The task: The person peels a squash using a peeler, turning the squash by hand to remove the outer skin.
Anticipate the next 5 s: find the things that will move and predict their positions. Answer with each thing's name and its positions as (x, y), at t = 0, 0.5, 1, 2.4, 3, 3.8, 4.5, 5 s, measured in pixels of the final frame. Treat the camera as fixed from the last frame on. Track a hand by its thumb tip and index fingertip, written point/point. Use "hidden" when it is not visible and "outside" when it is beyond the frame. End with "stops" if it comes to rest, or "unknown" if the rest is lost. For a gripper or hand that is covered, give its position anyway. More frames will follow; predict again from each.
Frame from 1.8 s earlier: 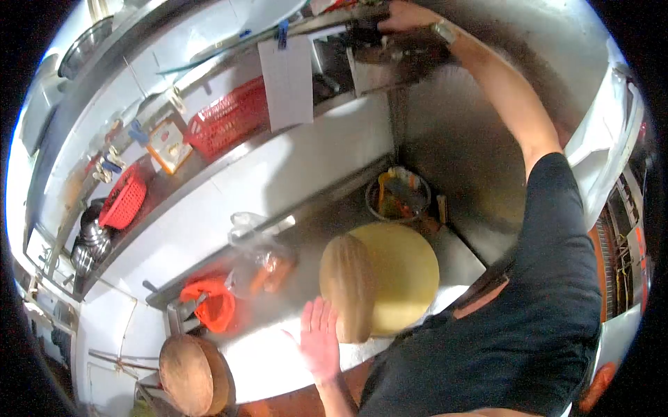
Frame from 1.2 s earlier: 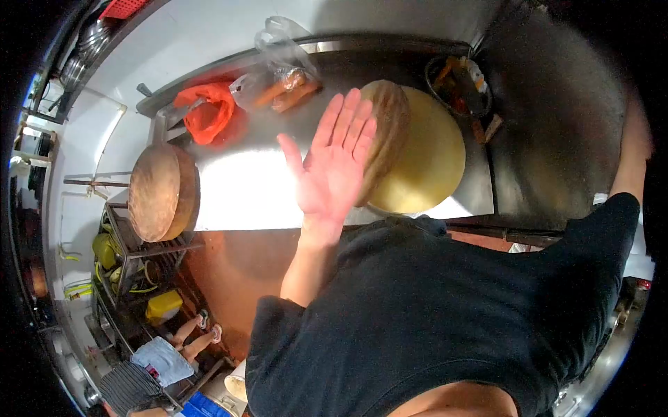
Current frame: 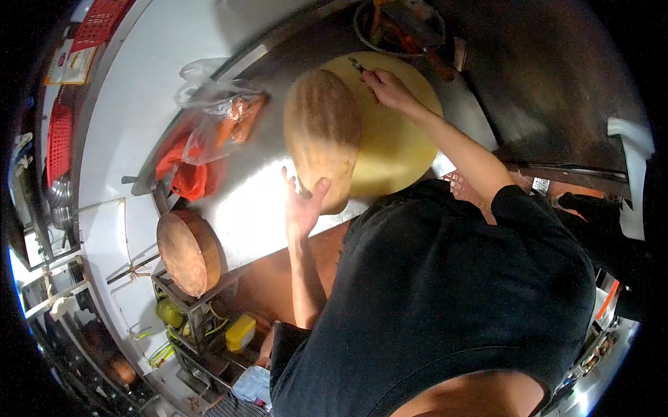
large squash: (323, 138) (285, 158) (244, 229) (229, 206) (217, 196) (207, 190) (214, 183) (206, 201)
metal peeler: (358, 67) (308, 95) (235, 174) (268, 78) (217, 158) (210, 154) (278, 201) (192, 170)
clear bag of carrots: (224, 115) (224, 115) (224, 115) (280, 64) (299, 59) stops
left hand: (329, 182)/(282, 170) (319, 211)/(269, 195) (271, 248)/(247, 252) (261, 209)/(229, 228) (248, 202)/(215, 213) (222, 193)/(203, 198) (214, 185)/(200, 199) (215, 206)/(204, 220)
right hand: (363, 74)/(366, 80) (296, 101)/(306, 110) (232, 180)/(250, 172) (284, 86)/(282, 75) (218, 160)/(218, 155) (211, 155)/(219, 154) (289, 215)/(282, 202) (196, 169)/(197, 165)

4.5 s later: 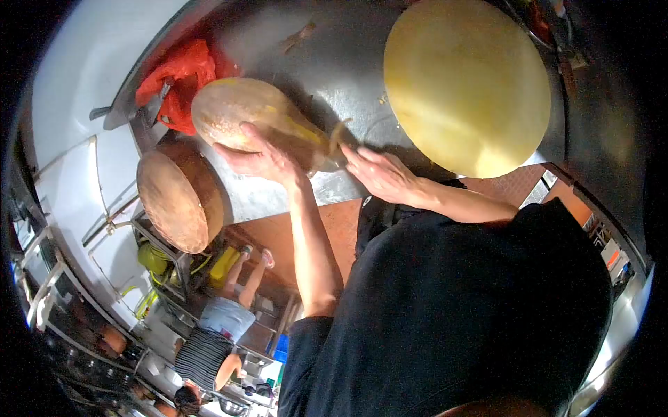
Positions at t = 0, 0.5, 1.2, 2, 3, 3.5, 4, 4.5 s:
large squash: (261, 123) (239, 141) (239, 143) (239, 159) (237, 163) (236, 171) (230, 166) (236, 167)
metal peeler: (338, 149) (199, 92) (273, 122) (193, 110) (329, 167) (185, 142) (292, 167) (322, 167)
left hand: (249, 122)/(213, 141) (238, 152)/(214, 168) (238, 147)/(211, 165) (226, 187)/(215, 185) (224, 193)/(216, 185) (225, 185)/(217, 189) stops
right hand: (353, 173)/(343, 152) (209, 90)/(208, 83) (289, 137)/(281, 116) (195, 112)/(193, 102) (339, 177)/(331, 165) (187, 141)/(191, 132) (307, 178)/(295, 159) (340, 176)/(329, 157)

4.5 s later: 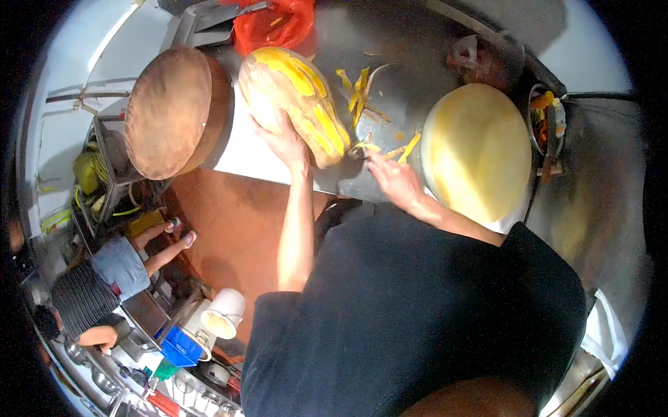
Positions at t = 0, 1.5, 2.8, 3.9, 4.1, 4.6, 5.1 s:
large squash: (293, 104) (292, 110) (290, 111) (278, 111) (282, 110) (277, 112) (274, 108)
metal peeler: (359, 152) (369, 138) (360, 116) (307, 91) (368, 170) (261, 19) (259, 25)
left hand: (278, 109)/(249, 114) (270, 125)/(252, 126) (280, 114)/(246, 122) (278, 118)/(244, 126) (279, 119)/(243, 125) (275, 122)/(240, 128) (276, 125)/(242, 130)
right hand: (372, 167)/(369, 148) (376, 160)/(372, 137) (385, 114)/(356, 116) (325, 111)/(312, 89) (386, 176)/(375, 159) (277, 24)/(279, 15) (274, 19)/(269, 17)

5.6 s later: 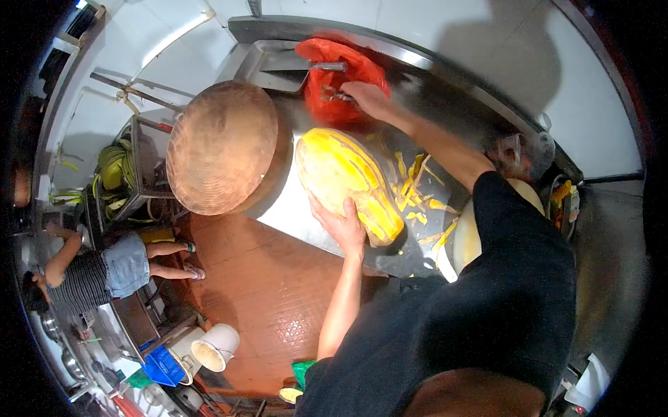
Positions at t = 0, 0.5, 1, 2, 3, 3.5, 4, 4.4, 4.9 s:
large squash: (347, 183) (349, 183) (348, 185) (344, 192) (344, 195) (341, 196) (341, 196) (339, 196) (345, 197)
metal peeler: (335, 95) (431, 137) (402, 55) (268, 97) (294, 136) (371, 189) (330, 140) (356, 176) (360, 154)
red plastic bag: (342, 81) (342, 81) (349, 75) (205, 127) (234, 139) stops
left hand: (349, 198)/(309, 194) (350, 197)/(310, 193) (350, 198)/(310, 193) (352, 197)/(309, 195) (328, 197)/(302, 190) (327, 197)/(301, 189) (337, 196)/(299, 192) (335, 195)/(298, 191) (346, 189)/(307, 180)
right hand: (348, 99)/(342, 93) (433, 140)/(434, 124) (391, 65)/(399, 57) (257, 113)/(259, 106) (300, 131)/(304, 128) (378, 208)/(375, 188) (335, 142)/(332, 136) (369, 191)/(363, 177) (370, 163)/(366, 147)

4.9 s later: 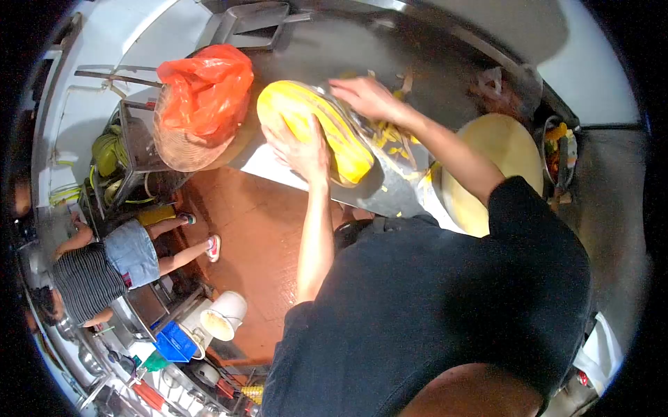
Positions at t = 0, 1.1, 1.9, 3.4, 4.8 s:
large squash: (313, 129) (306, 139) (301, 138) (310, 137) (311, 137)
metal peeler: (325, 88) (396, 194) (323, 122) (336, 104) (329, 120)
left hand: (313, 121)/(275, 118) (295, 138)/(263, 133) (294, 140)/(263, 136) (307, 125)/(269, 118) (303, 130)/(268, 124)
right hand: (334, 93)/(332, 82) (405, 201)/(400, 185) (334, 134)/(330, 120) (347, 111)/(341, 101) (337, 133)/(330, 121)

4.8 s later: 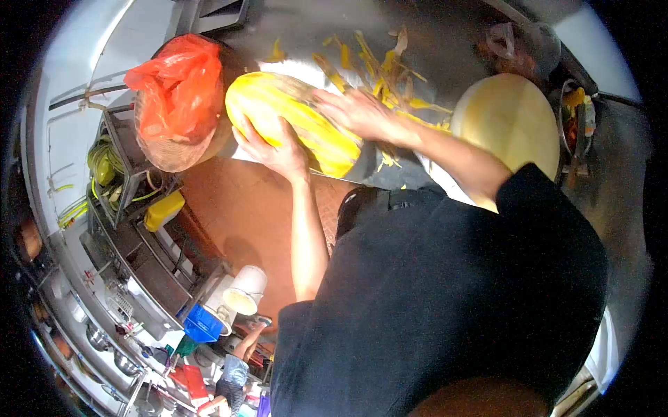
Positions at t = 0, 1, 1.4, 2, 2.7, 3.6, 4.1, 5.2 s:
large squash: (292, 122) (293, 123) (286, 130) (277, 146) (278, 141) (299, 119) (299, 118) (301, 123)
metal peeler: (311, 99) (325, 104) (360, 86) (235, 107) (297, 89) (309, 75) (265, 54) (373, 99)
left hand: (282, 117)/(242, 117) (283, 120)/(242, 116) (268, 138)/(236, 133) (256, 157)/(228, 163) (259, 154)/(227, 164) (289, 107)/(245, 106) (217, 188)/(223, 159) (274, 124)/(245, 120)
right hand: (323, 113)/(314, 99) (339, 118)/(334, 106) (376, 99)/(365, 84) (245, 115)/(237, 107) (306, 99)/(303, 86) (324, 88)/(320, 76) (275, 59)/(272, 49) (393, 120)/(382, 103)

